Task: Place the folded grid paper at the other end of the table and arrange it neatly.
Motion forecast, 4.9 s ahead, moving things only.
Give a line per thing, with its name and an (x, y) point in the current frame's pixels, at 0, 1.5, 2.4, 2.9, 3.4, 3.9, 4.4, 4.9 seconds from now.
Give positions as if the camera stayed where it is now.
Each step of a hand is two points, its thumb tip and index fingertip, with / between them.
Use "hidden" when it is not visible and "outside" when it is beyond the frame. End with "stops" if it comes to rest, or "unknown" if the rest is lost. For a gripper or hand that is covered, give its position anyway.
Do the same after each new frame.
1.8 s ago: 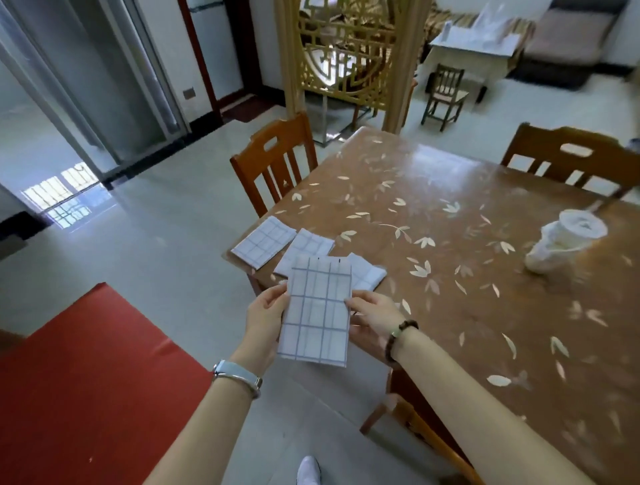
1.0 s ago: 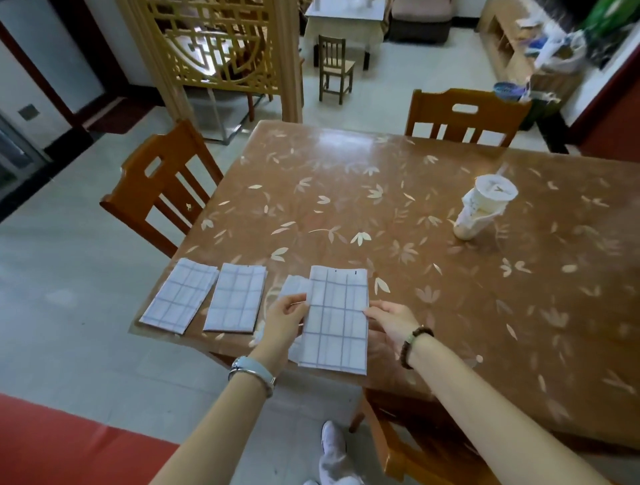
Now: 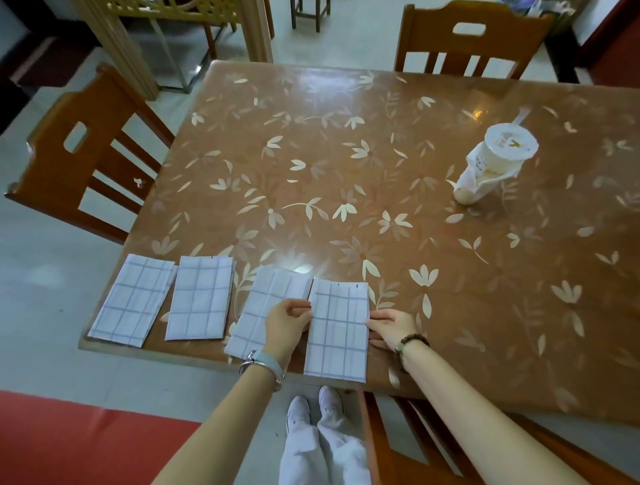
folded grid paper: (337, 330) (351, 327) stops
folded grid paper: (200, 297) (200, 297) (200, 297) (200, 297) (197, 296) (200, 299) (186, 310) (181, 311)
left hand: (309, 314)/(309, 308) (104, 290)/(105, 279) (97, 299)/(103, 292) (88, 302)/(91, 294) (155, 277)/(166, 271) (161, 283)/(177, 279) (149, 297)/(165, 291) (145, 296)/(159, 289)
right hand: (366, 323)/(367, 316) (192, 278)/(194, 282) (147, 280)/(152, 285) (138, 284)/(142, 290) (212, 266)/(213, 268) (213, 279)/(211, 281) (198, 294)/(199, 294) (196, 298)/(191, 298)

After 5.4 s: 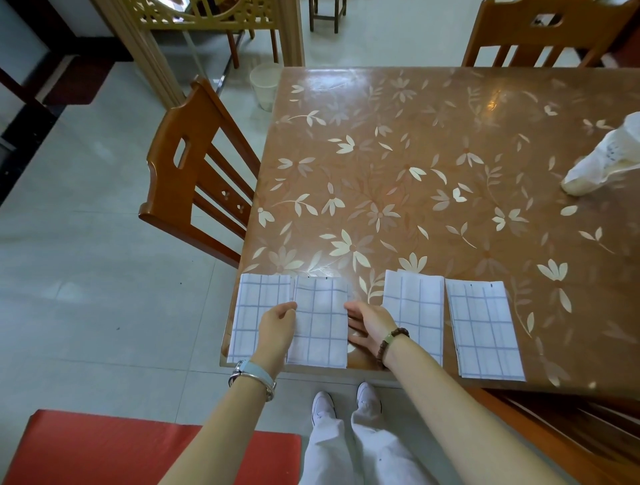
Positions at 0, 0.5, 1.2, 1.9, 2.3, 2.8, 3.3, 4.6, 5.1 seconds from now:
folded grid paper: (415, 311) (415, 311) (414, 322) (418, 322) (416, 322) (421, 321) (415, 322) (383, 322) (386, 319)
left hand: (288, 313)/(293, 304) (284, 316)/(292, 309) (369, 306)/(381, 299) (390, 305)/(398, 302) (377, 321)/(385, 308) (389, 313)/(388, 306) (394, 310)/(390, 320) (364, 354)/(364, 303) (360, 367)/(365, 301)
right hand: (348, 307)/(341, 307) (348, 305)/(341, 305) (442, 292)/(435, 298) (449, 308)/(439, 309) (452, 311)/(441, 315) (456, 316)/(452, 313) (439, 321)/(437, 314) (403, 314)/(403, 307) (379, 342)/(385, 294)

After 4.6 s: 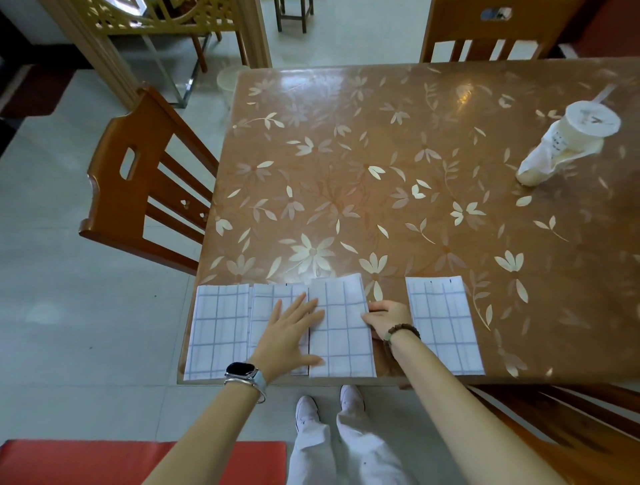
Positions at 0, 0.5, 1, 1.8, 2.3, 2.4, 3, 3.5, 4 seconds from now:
folded grid paper: (444, 324) (444, 324) (444, 324) (439, 328) (434, 330) (432, 330) (400, 327) stops
left hand: (324, 359)/(324, 307) (322, 373)/(325, 305) (334, 363)/(330, 300) (406, 322)/(415, 316) (407, 328)/(415, 327) (405, 330)/(412, 327) (369, 326)/(378, 321) (366, 331)/(372, 323) (359, 325)/(361, 318)
right hand: (363, 315)/(364, 308) (339, 346)/(344, 296) (351, 350)/(353, 294) (478, 322)/(479, 313) (469, 329)/(471, 323) (467, 329)/(467, 324) (431, 324)/(433, 317) (429, 324)/(432, 317) (431, 314)/(434, 312)

